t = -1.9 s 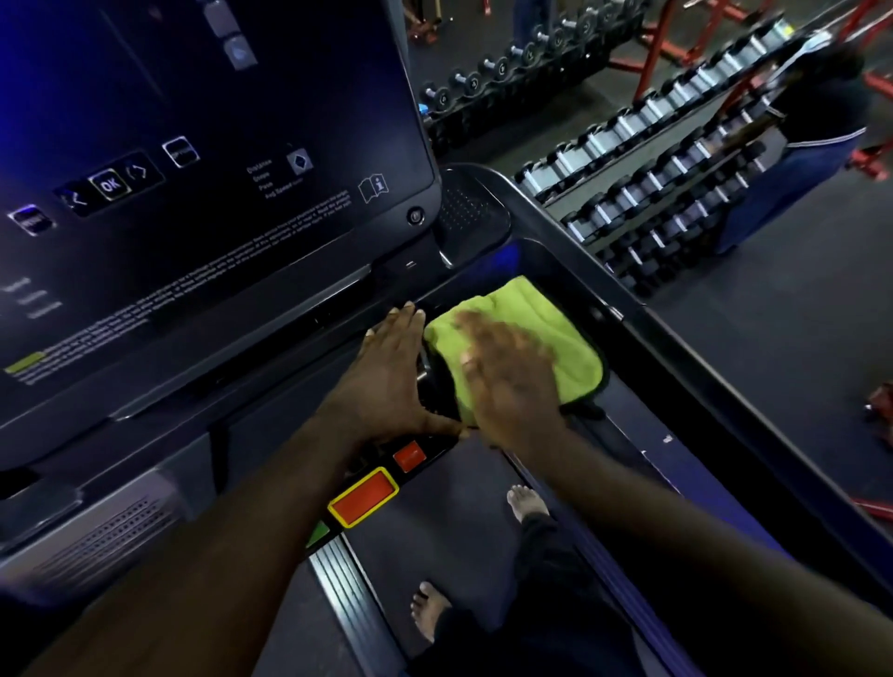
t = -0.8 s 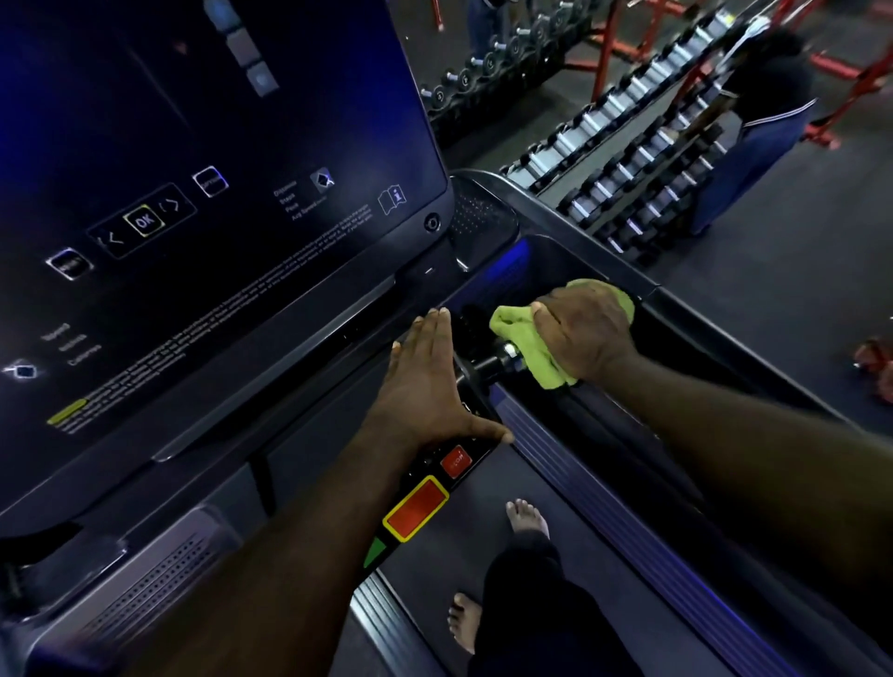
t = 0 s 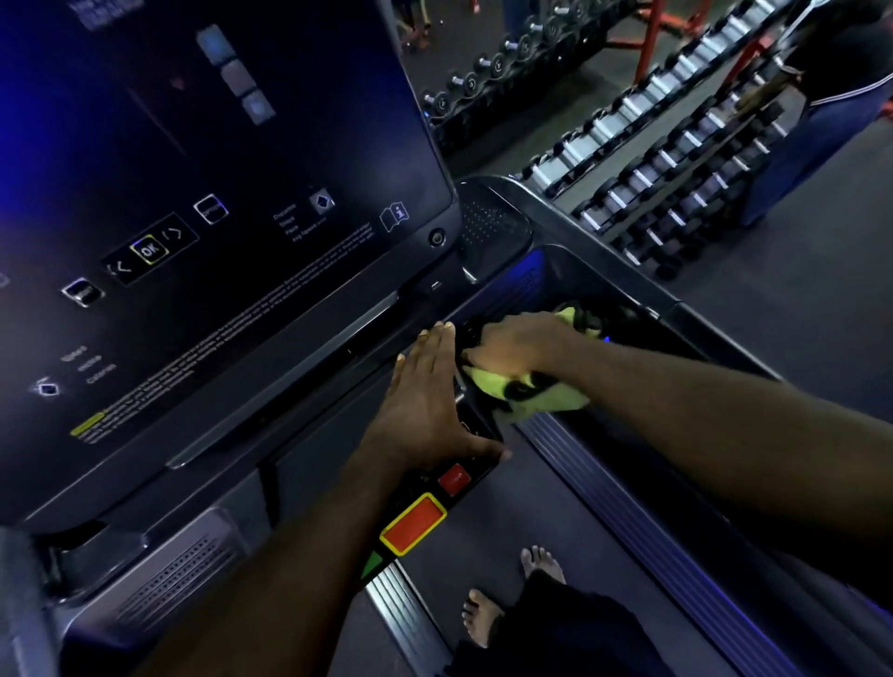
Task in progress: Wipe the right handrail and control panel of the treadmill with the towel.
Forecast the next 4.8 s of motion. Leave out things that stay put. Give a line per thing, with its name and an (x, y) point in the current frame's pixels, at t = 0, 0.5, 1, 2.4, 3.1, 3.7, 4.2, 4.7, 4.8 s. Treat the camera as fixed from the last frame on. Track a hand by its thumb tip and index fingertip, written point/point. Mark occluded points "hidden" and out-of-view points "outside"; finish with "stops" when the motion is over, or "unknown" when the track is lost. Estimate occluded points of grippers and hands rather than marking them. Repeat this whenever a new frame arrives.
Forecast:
lime green towel: (530, 377) (527, 368) (531, 386) (560, 340) (562, 339) (568, 371) (547, 403) (515, 376) (551, 358)
left hand: (510, 451)/(442, 320) (512, 452)/(445, 318) (525, 453)/(454, 313) (524, 441)/(470, 343) (516, 442)/(470, 341) (514, 430)/(481, 371) (513, 438)/(478, 363) (508, 442)/(443, 329) (509, 443)/(430, 333)
right hand: (470, 352)/(496, 363) (531, 420)/(501, 354) (508, 419)/(510, 384) (543, 376)/(538, 341) (547, 376)/(537, 327) (603, 342)/(577, 331) (542, 389)/(530, 382) (521, 404)/(497, 355) (569, 372)/(538, 332)

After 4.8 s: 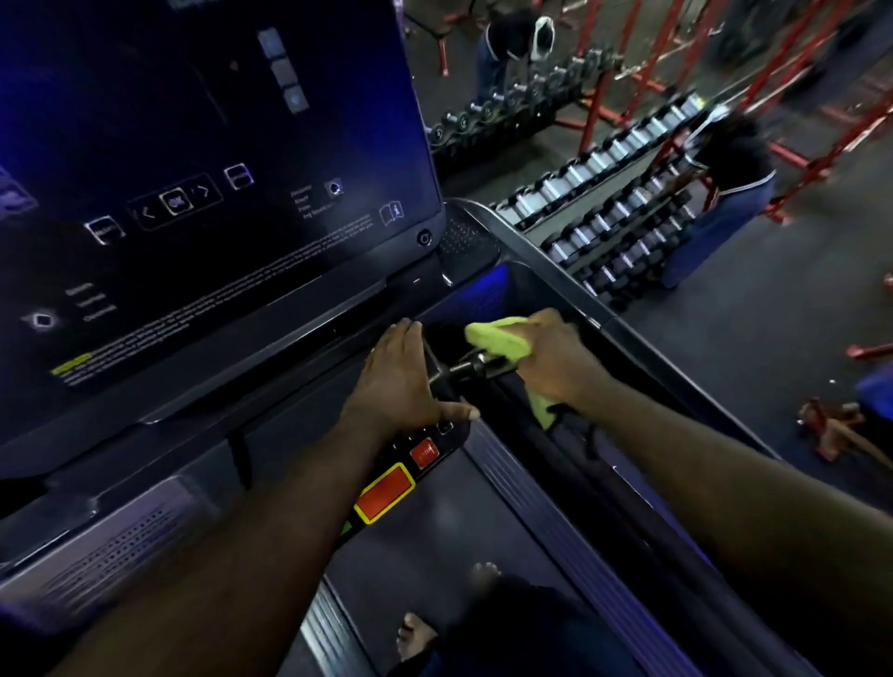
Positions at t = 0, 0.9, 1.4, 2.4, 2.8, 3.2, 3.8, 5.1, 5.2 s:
lime green towel: (513, 352) (457, 332) (517, 311) (504, 211) (469, 192) (469, 205) (461, 219) (465, 221) (438, 202)
left hand: (477, 416)/(410, 321) (484, 383)/(417, 316) (509, 371)/(464, 349) (503, 315)/(467, 329) (500, 314)/(465, 327) (495, 322)/(464, 326) (493, 331)/(464, 322) (516, 355)/(474, 294) (516, 358)/(477, 293)
right hand: (529, 363)/(503, 329) (486, 335)/(455, 343) (529, 315)/(504, 319) (498, 230)/(494, 196) (473, 202)/(457, 171) (407, 224)/(393, 190) (417, 241)/(395, 198) (454, 224)/(431, 199) (427, 200)/(411, 183)

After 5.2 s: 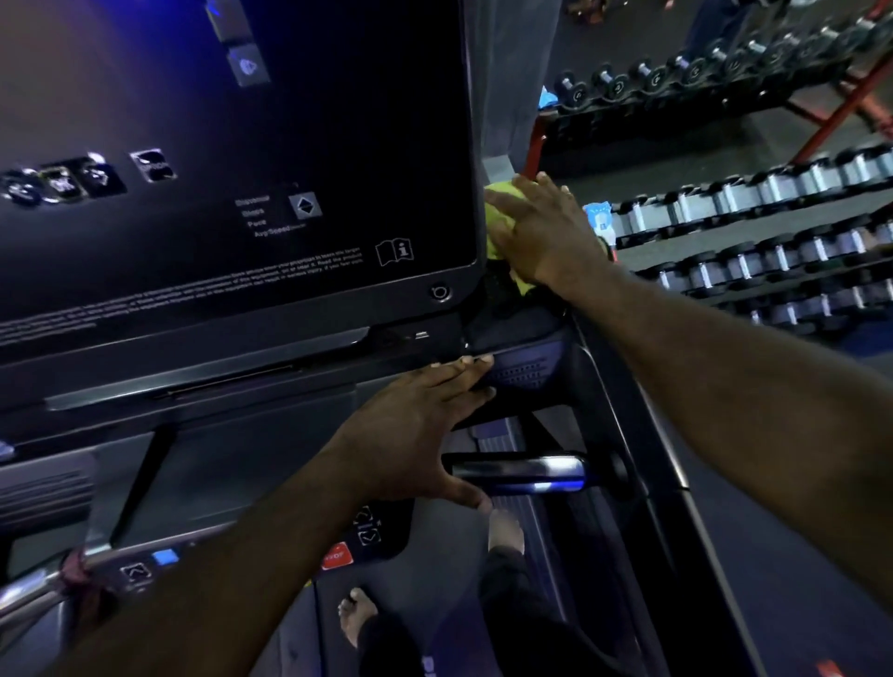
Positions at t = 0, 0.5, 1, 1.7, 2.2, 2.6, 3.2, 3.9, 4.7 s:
lime green towel: (508, 226) (529, 231) (520, 247) (557, 308) (540, 221) (551, 333) (524, 234) (630, 423) (637, 458)
left hand: (494, 501)/(497, 376) (488, 499)/(486, 404) (488, 494)/(483, 403) (495, 497)/(477, 424) (498, 501)/(485, 414) (496, 507)/(473, 435) (495, 492)/(474, 429) (480, 528)/(458, 456) (458, 506)/(445, 455)
right hand: (489, 222)/(484, 188) (464, 263)/(463, 215) (465, 290)/(450, 253) (519, 322)/(498, 282) (531, 233)/(525, 203) (486, 360)/(479, 317) (476, 232)/(485, 193) (597, 434)/(636, 372) (572, 509)/(550, 432)

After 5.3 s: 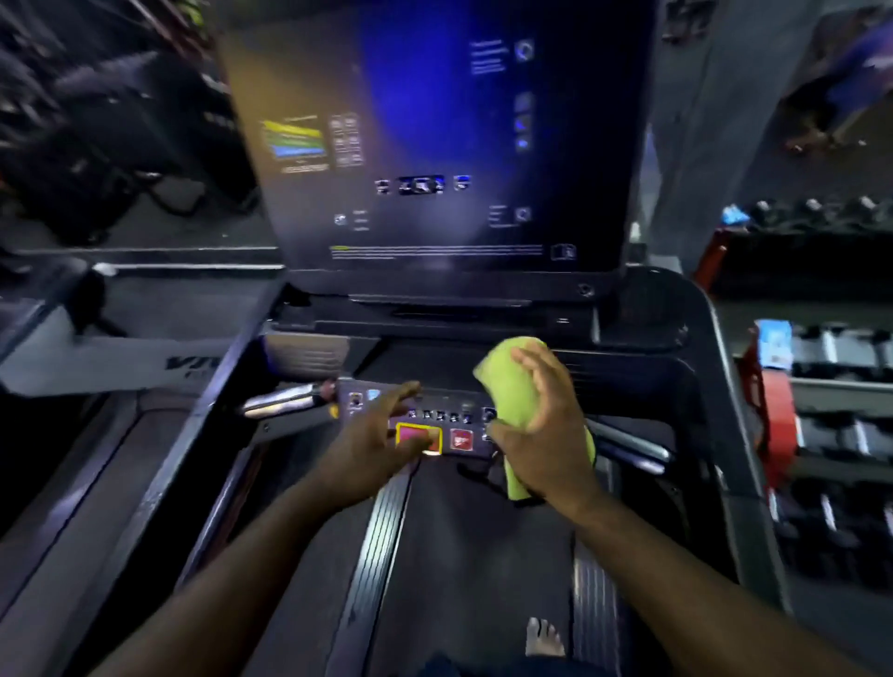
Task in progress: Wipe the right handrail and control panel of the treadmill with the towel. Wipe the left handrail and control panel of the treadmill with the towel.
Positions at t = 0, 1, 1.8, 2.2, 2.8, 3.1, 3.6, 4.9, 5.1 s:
lime green towel: (523, 405) outside outside outside outside outside outside outside outside
left hand: (433, 439)/(414, 390) outside outside outside outside outside outside outside outside
right hand: (486, 423)/(500, 355) outside outside outside outside outside outside outside outside

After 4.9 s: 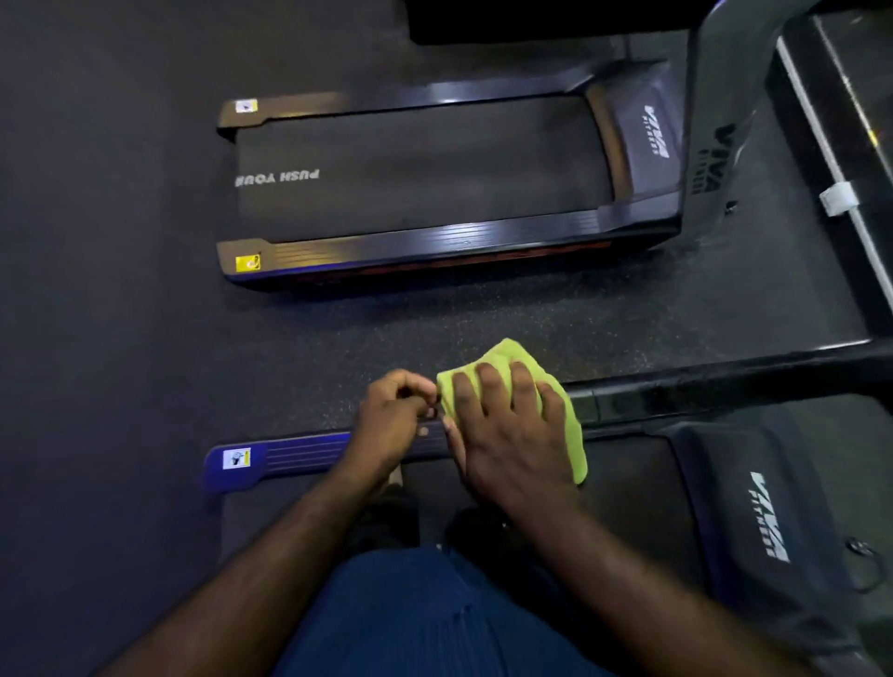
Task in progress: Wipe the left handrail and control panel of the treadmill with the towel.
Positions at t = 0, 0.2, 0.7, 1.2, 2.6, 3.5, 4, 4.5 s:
lime green towel: (513, 405) (561, 404) (504, 418) (558, 384) (831, 334) (810, 342) (772, 343) (778, 358)
left hand: (419, 410)/(435, 397) (421, 397)/(423, 377) (472, 379)/(471, 379) (521, 421)/(505, 408) (626, 395)/(632, 367) (625, 396)/(621, 369) (625, 396)/(622, 365) (635, 398)/(633, 375)
right hand: (465, 427)/(485, 414) (458, 367)/(479, 377) (464, 378)/(490, 379) (512, 354)/(533, 366) (830, 328)/(828, 334) (741, 314)/(771, 325) (714, 340)/(715, 352) (748, 362)/(754, 341)

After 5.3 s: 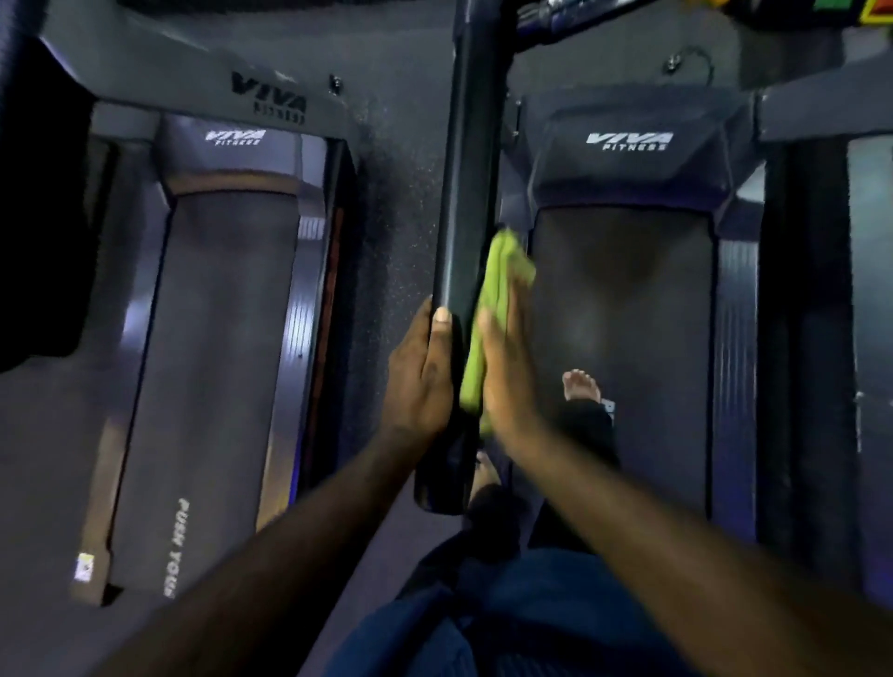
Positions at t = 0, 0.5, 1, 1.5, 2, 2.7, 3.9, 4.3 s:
lime green towel: (494, 314) (493, 336) (493, 355) (513, 154) (514, 116) (526, 269) (451, 531) (444, 519)
left hand: (439, 315)/(454, 315) (456, 319)/(459, 315) (461, 315)/(433, 280) (474, 177)/(437, 150) (473, 180)/(437, 149) (493, 174)/(434, 151) (477, 352)/(426, 308) (484, 363)/(439, 335)

